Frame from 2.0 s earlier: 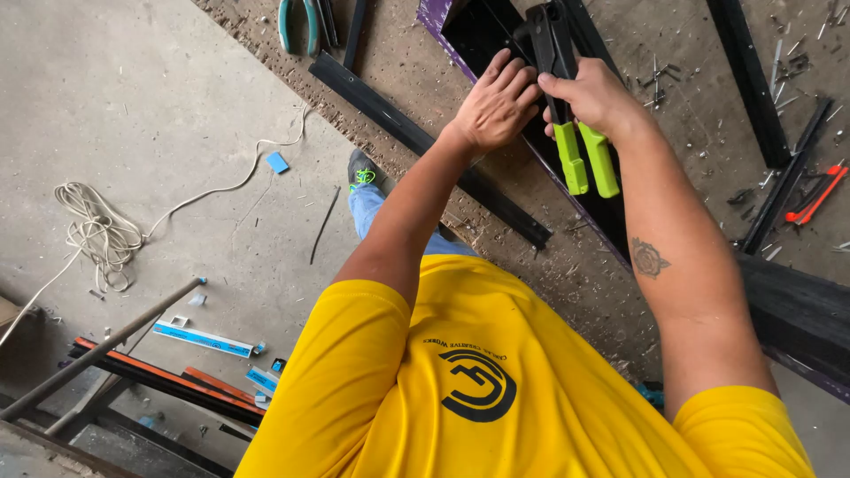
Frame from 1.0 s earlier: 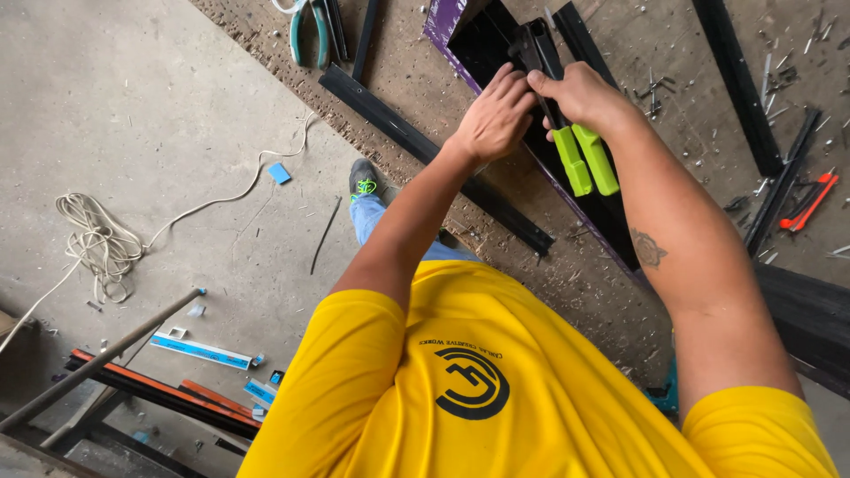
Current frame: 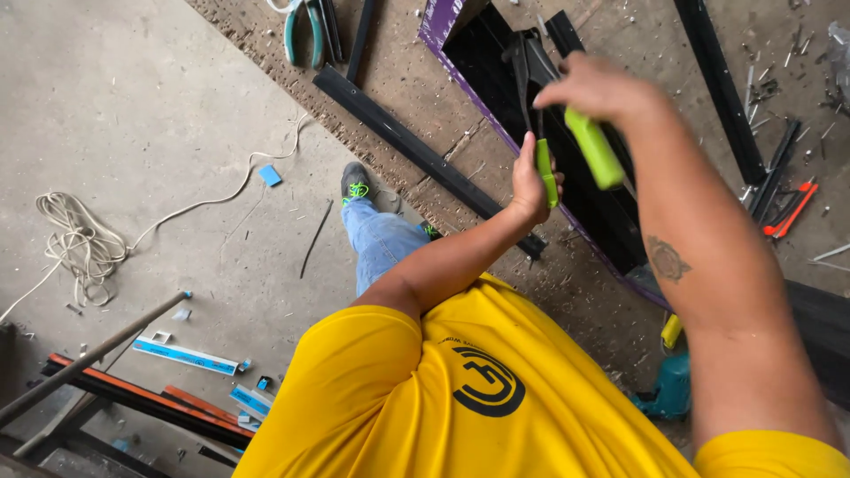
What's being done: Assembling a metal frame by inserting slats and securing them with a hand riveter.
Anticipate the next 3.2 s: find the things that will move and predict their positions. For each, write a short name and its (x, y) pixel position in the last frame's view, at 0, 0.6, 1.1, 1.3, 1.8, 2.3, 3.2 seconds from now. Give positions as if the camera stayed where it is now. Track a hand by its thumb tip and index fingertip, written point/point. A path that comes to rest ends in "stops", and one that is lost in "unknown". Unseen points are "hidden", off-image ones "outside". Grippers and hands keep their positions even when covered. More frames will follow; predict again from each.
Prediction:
hand riveter with green handles: (547, 117) (547, 117) (542, 117) (551, 116) (537, 116) (535, 119) (699, 88)
left hand: (528, 135)/(548, 157) (521, 137)/(544, 160) (526, 134)/(563, 149) (520, 137)/(543, 166) (518, 129)/(564, 159) (524, 131)/(550, 152) (474, 138)/(474, 136)
right hand: (535, 100)/(565, 67) (538, 108)/(561, 76) (510, 99)/(530, 116) (540, 101)/(545, 91) (506, 97)/(524, 112) (510, 128)/(543, 94) (673, 101)/(711, 106)

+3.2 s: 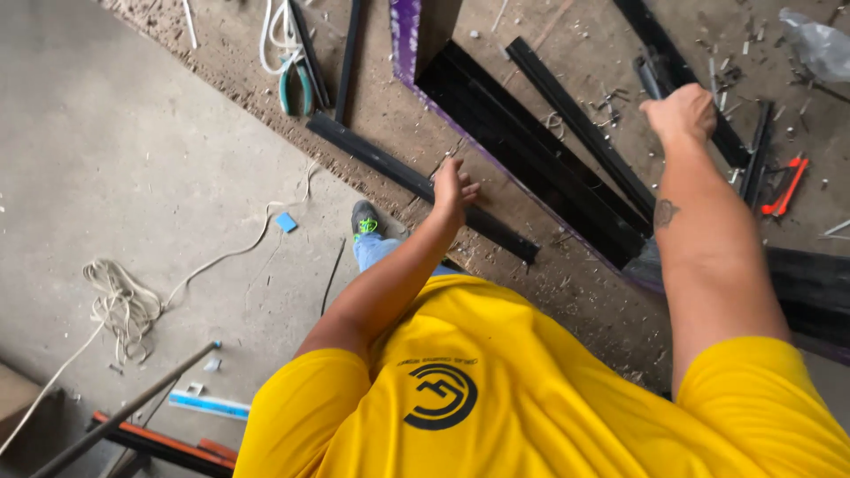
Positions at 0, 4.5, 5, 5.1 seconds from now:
hand riveter with green handles: (664, 90) (671, 144) stops
black metal slat: (418, 186) (477, 156) (549, 131) (561, 109)
left hand: (459, 163)/(461, 162) (316, 76)/(385, 6) (509, 196)/(507, 192) (504, 194)/(508, 187)
right hand: (641, 105)/(680, 104) (508, 254)/(521, 233) (502, 199)/(509, 184) (497, 199)/(502, 187)

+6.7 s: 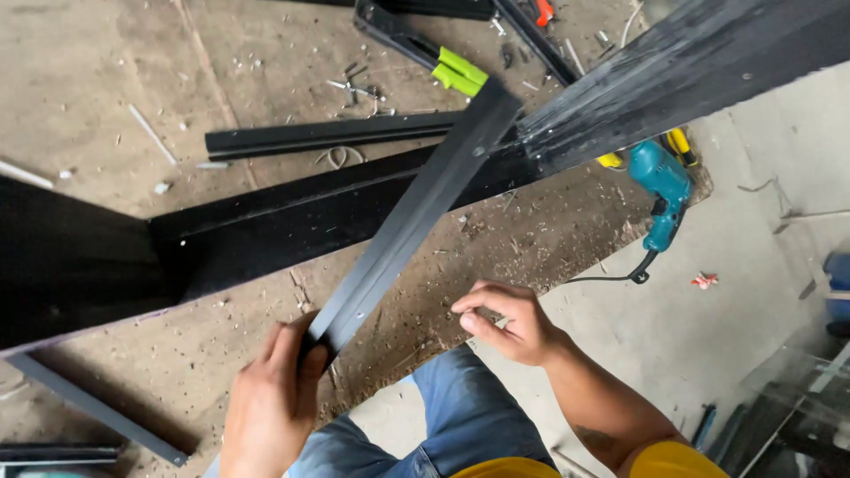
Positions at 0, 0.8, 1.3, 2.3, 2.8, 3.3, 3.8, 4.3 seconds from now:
black metal slat: (409, 223) (404, 177) (470, 229) (398, 204) (407, 211) (415, 215) (414, 225) (389, 109)
left hand: (321, 352)/(320, 316) (373, 309)/(361, 297) (465, 283)/(463, 275) (307, 258)/(333, 199) (311, 255)/(333, 213) (321, 247)/(336, 215) (347, 276)/(359, 246) (192, 427)/(155, 421)
right hand: (465, 316)/(456, 310) (500, 311)/(504, 263) (568, 232)/(524, 190) (473, 190)/(452, 154) (490, 187)/(482, 174) (481, 192)/(480, 171) (459, 219)/(456, 203) (446, 110)/(438, 105)

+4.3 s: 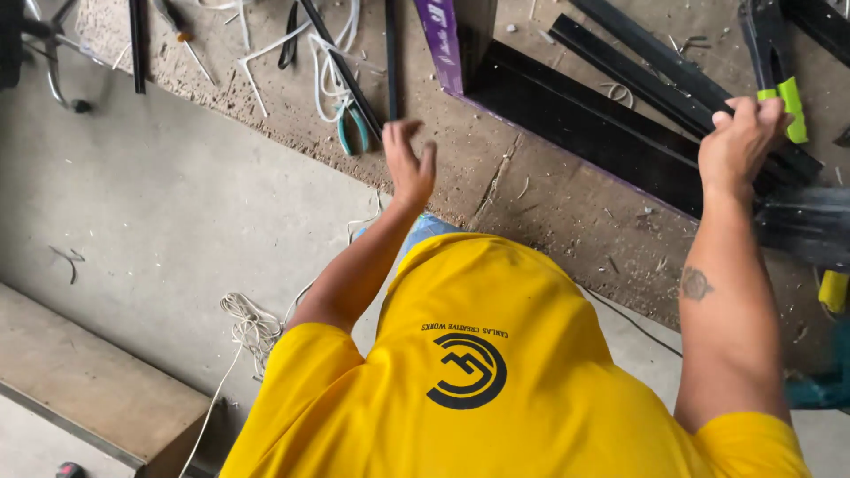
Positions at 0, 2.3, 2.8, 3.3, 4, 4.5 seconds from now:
black metal slat: (691, 82) (691, 47) hidden hidden outside (658, 8)
black metal slat: (651, 86) hidden hidden hidden outside outside
black metal slat: (821, 27) hidden hidden hidden outside (796, 129)
right hand: (731, 118)/(730, 108) (662, 38)/(688, 16) unknown

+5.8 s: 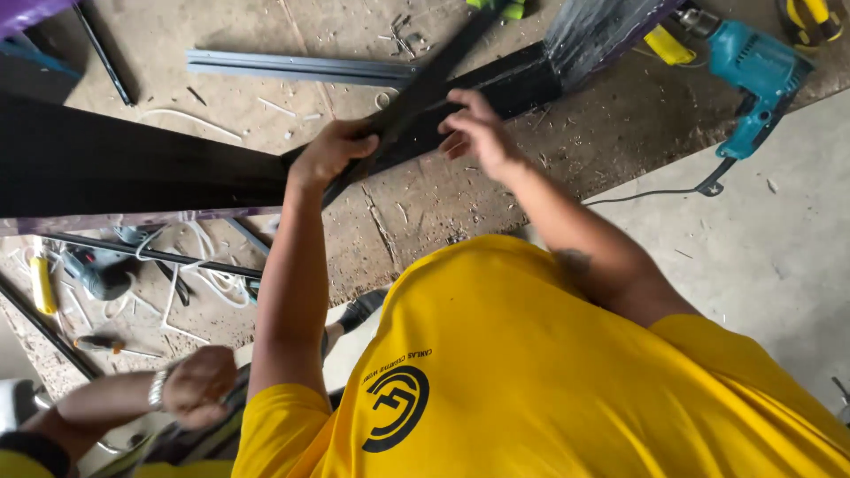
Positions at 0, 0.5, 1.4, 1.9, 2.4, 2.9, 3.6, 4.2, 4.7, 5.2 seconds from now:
black metal slat: (412, 100) (413, 140) (405, 151) (400, 134) (394, 134) (392, 136) (403, 137) (407, 135) (412, 136) (420, 133)
left hand: (382, 139)/(382, 137) (397, 148)/(385, 146) (413, 167)/(399, 141) (397, 130)/(400, 92) (417, 130)/(412, 96) (413, 129)/(402, 96) (410, 136)/(401, 108) (406, 142)/(398, 137) stops
right hand: (447, 122)/(452, 99) (476, 158)/(473, 155) (477, 174)/(477, 175) (472, 194)/(467, 195) (466, 196)/(460, 198) (470, 149)/(467, 151) (508, 103)/(498, 100) (533, 39)/(530, 33) (501, 81)/(490, 61) (501, 107)/(487, 83)

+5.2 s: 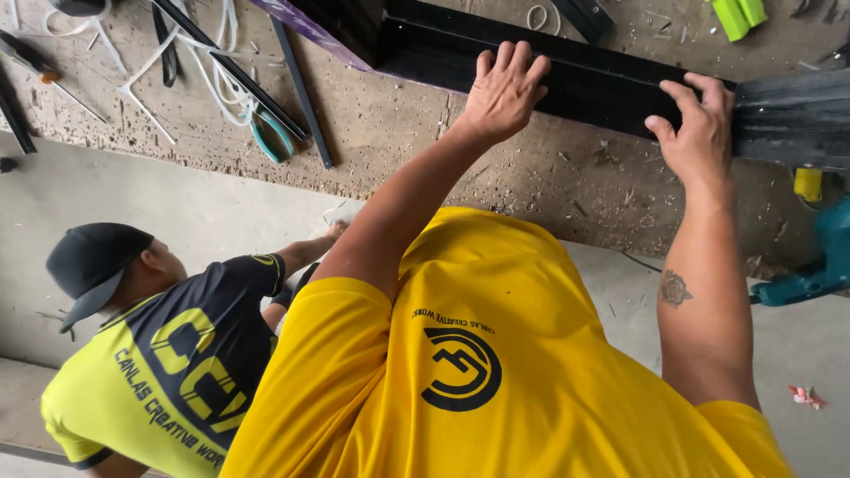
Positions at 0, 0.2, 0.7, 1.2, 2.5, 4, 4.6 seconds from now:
hand riveter with green handles: (733, 13) (733, 13) (733, 13) (733, 13) (419, 139) (462, 241) (432, 241)
left hand: (542, 86)/(539, 69) (541, 87)/(538, 70) (543, 93)/(537, 67) (549, 138)/(548, 123) (459, 160)/(453, 135) (411, 255)/(413, 251) (377, 239)/(370, 234)
right hand: (652, 118)/(663, 84) (651, 117)/(662, 84) (623, 174)/(622, 160) (704, 224)/(694, 230) (454, 184)/(465, 133) (537, 237)/(530, 229) (464, 259)/(467, 244)

